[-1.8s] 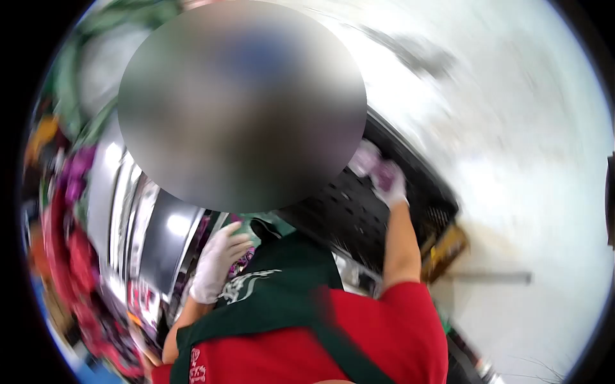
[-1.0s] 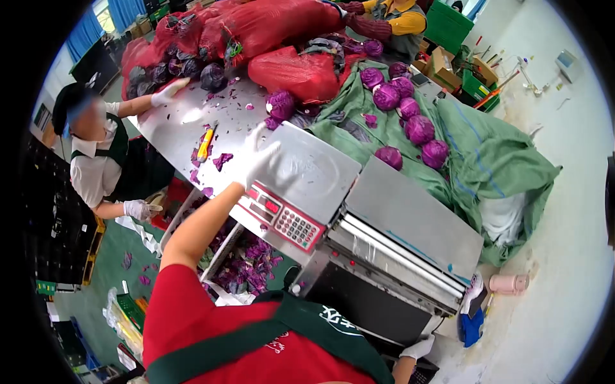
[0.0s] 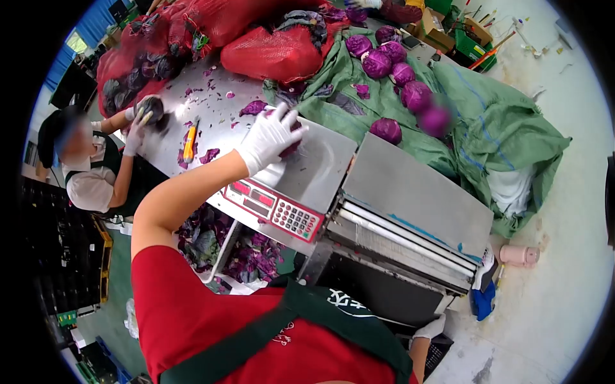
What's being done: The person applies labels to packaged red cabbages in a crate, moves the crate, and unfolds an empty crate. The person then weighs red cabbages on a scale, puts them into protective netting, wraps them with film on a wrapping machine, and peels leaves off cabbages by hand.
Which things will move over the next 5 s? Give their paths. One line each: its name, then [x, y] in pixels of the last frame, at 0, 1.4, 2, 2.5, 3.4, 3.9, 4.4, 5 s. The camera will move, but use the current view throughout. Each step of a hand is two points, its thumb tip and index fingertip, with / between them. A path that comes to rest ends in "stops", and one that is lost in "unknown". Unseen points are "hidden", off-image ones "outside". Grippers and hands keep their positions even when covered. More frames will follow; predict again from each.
red cabbage: [284, 137] [299, 144] [299, 144] [299, 144] [299, 144] [287, 189] [304, 296] [460, 231]
white foam net sleeve: hidden [525, 207] [442, 286] [379, 283] [303, 148] [295, 179] [316, 287] [451, 219]
left hand: [283, 145]/[304, 125] [362, 240]/[363, 231] [453, 295]/[450, 276] [343, 251]/[340, 243] [264, 130]/[266, 129] [265, 157]/[283, 157] [287, 239]/[319, 246] [471, 215]/[481, 205]
right hand: [444, 314]/[439, 308] [538, 212]/[540, 212] [462, 281]/[461, 278] [370, 244]/[359, 236] [326, 150]/[332, 151] [307, 151]/[300, 153] [355, 270]/[333, 259] [505, 219]/[485, 204]

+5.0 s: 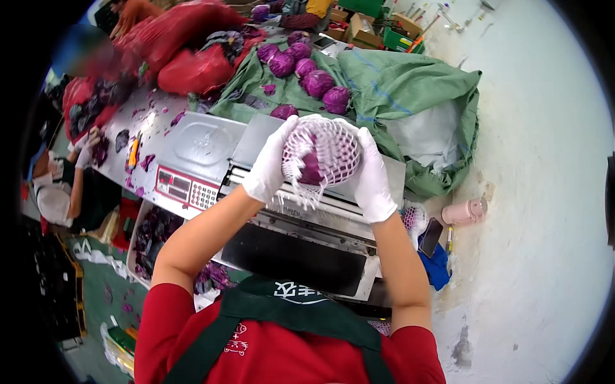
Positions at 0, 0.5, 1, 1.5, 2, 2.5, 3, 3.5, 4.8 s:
red cabbage: [317, 156] [336, 171] [338, 170] [338, 170] [322, 241] [309, 264] [296, 295] [286, 320] [366, 378]
white foam net sleeve: [319, 156] [335, 176] [336, 172] [336, 172] [321, 243] [308, 263] [295, 294] [286, 319] [365, 377]
piece of clear cling film: hidden hidden [323, 212] [356, 161] [309, 225] [310, 255] [298, 295] [289, 315] [367, 378]
left hand: [305, 128]/[324, 122] [318, 161]/[327, 138] [275, 194]/[291, 190] [309, 189]/[334, 134] [321, 203]/[328, 233] [268, 273]/[270, 262] [254, 280]/[258, 285] [285, 285]/[284, 281] [348, 337]/[347, 333]
right hand: [360, 129]/[336, 124] [365, 160]/[364, 149] [371, 226]/[373, 225] [391, 166]/[387, 146] [343, 257]/[333, 231] [350, 284]/[347, 274] [340, 302]/[333, 308] [299, 296]/[296, 294] [373, 380]/[369, 380]

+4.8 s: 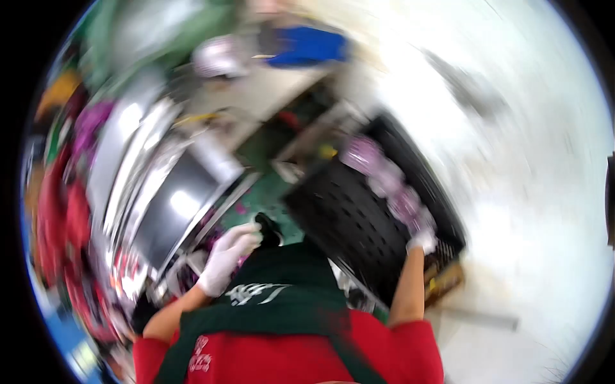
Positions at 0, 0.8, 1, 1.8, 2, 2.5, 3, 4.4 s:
red cabbage: hidden [92, 154] [99, 151] [100, 235] [100, 237] [101, 241] [101, 241] [108, 244]
white foam net sleeve: hidden hidden hidden hidden hidden [83, 134] [105, 218] [108, 240]
left hand: [251, 238]/[256, 230] [95, 156]/[80, 159] [94, 149]/[86, 152] [101, 239]/[83, 230] [103, 239]/[81, 236] [76, 205]/[79, 195] [87, 233]/[87, 225] [107, 255]/[104, 253]
right hand: [428, 222]/[427, 223] [239, 146]/[239, 156] [247, 145]/[250, 152] [144, 48]/[146, 45] [150, 37]/[151, 35] [77, 135]/[76, 132] [91, 217]/[93, 213] [94, 228]/[97, 231]

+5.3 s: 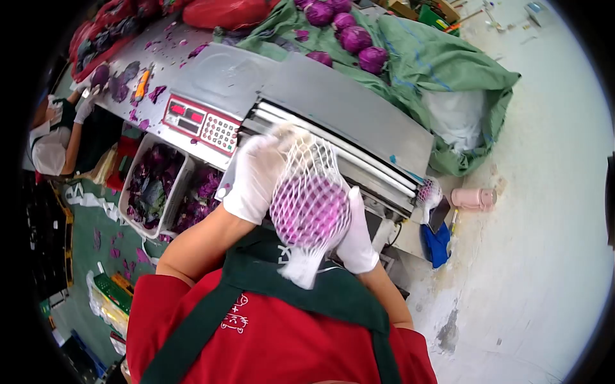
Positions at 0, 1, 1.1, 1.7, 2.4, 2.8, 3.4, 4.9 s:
red cabbage: [309, 210] [369, 120] [369, 120] [369, 120] [326, 214] [330, 214] [326, 255] [279, 246]
white foam net sleeve: [309, 204] [367, 122] [367, 122] [367, 122] [325, 214] [329, 214] [325, 255] [280, 244]
piece of clear cling film: hidden [344, 164] [344, 164] [388, 124] [323, 203] [326, 206] [327, 255] [301, 239]
left hand: [274, 140]/[292, 125] [273, 116]/[301, 113] [283, 124]/[309, 123] [348, 127]/[378, 80] [331, 185]/[335, 208] [282, 197]/[282, 198] [311, 258]/[314, 254] [291, 181]/[300, 224]
right hand: [356, 182]/[325, 168] [414, 197]/[405, 175] [407, 194]/[400, 181] [422, 131]/[419, 102] [353, 230]/[338, 220] [364, 239]/[355, 239] [327, 258]/[321, 246] [342, 205]/[341, 206]

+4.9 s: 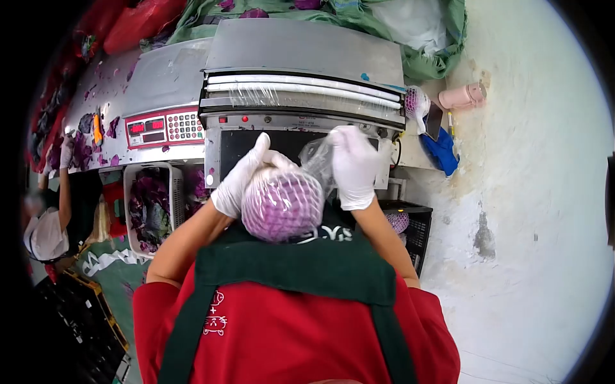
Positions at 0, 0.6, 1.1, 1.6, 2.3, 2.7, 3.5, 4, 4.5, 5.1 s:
red cabbage: [283, 204] [305, 220] [310, 207] [338, 223] [337, 210] [347, 209] [334, 189] [317, 158] [311, 179] [301, 183]
white foam net sleeve: [283, 203] [303, 217] [308, 204] [335, 221] [334, 210] [345, 209] [329, 184] [314, 156] [310, 179] [300, 183]
piece of clear cling film: [300, 187] [314, 212] [320, 201] [371, 191] [359, 217] [363, 223] [337, 184] [318, 155] [337, 177] [312, 182]
left hand: [266, 133]/[292, 172] [310, 195]/[317, 175] [302, 170]/[311, 154] [345, 207]/[339, 185] [339, 207]/[333, 182] [348, 205]/[346, 198] [310, 152]/[312, 153] [304, 156]/[310, 167] [261, 169]/[274, 166] [268, 166]/[283, 162]
right hand: [327, 136]/[327, 138] [311, 163]/[302, 158] [329, 181]/[324, 165] [388, 116]/[382, 113] [400, 185]/[383, 162] [380, 222]/[344, 170] [355, 220]/[356, 157] [329, 186]/[339, 160] [392, 145]/[393, 153] [344, 171]/[342, 144]

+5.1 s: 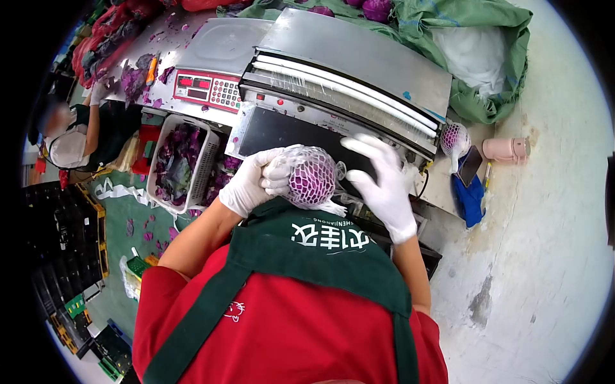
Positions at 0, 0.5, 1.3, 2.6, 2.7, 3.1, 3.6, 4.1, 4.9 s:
red cabbage: [309, 178] [294, 181] [282, 169] [286, 165] [289, 163] [293, 163] [299, 176] [305, 172] [299, 170]
white foam net sleeve: [309, 178] [293, 180] [282, 169] [288, 163] [292, 161] [294, 160] [296, 167] [291, 173] [323, 167]
piece of clear cling film: [315, 176] [301, 180] [304, 192] [311, 197] [311, 197] [311, 197] hidden hidden hidden
left hand: [280, 148]/[295, 148] [261, 145]/[269, 144] [265, 122]/[273, 130] [263, 132]/[265, 125] [265, 153]/[259, 140] [273, 160]/[265, 159] [270, 128]/[267, 137] [266, 127]/[264, 135] [298, 150]/[307, 143]
right hand: [349, 174]/[354, 147] [313, 124]/[306, 134] [299, 145]/[302, 146] [333, 148]/[328, 154] [335, 148]/[331, 154] [343, 149]/[340, 155] [306, 168]/[323, 135] [326, 141]/[326, 140] [354, 141]/[344, 135]

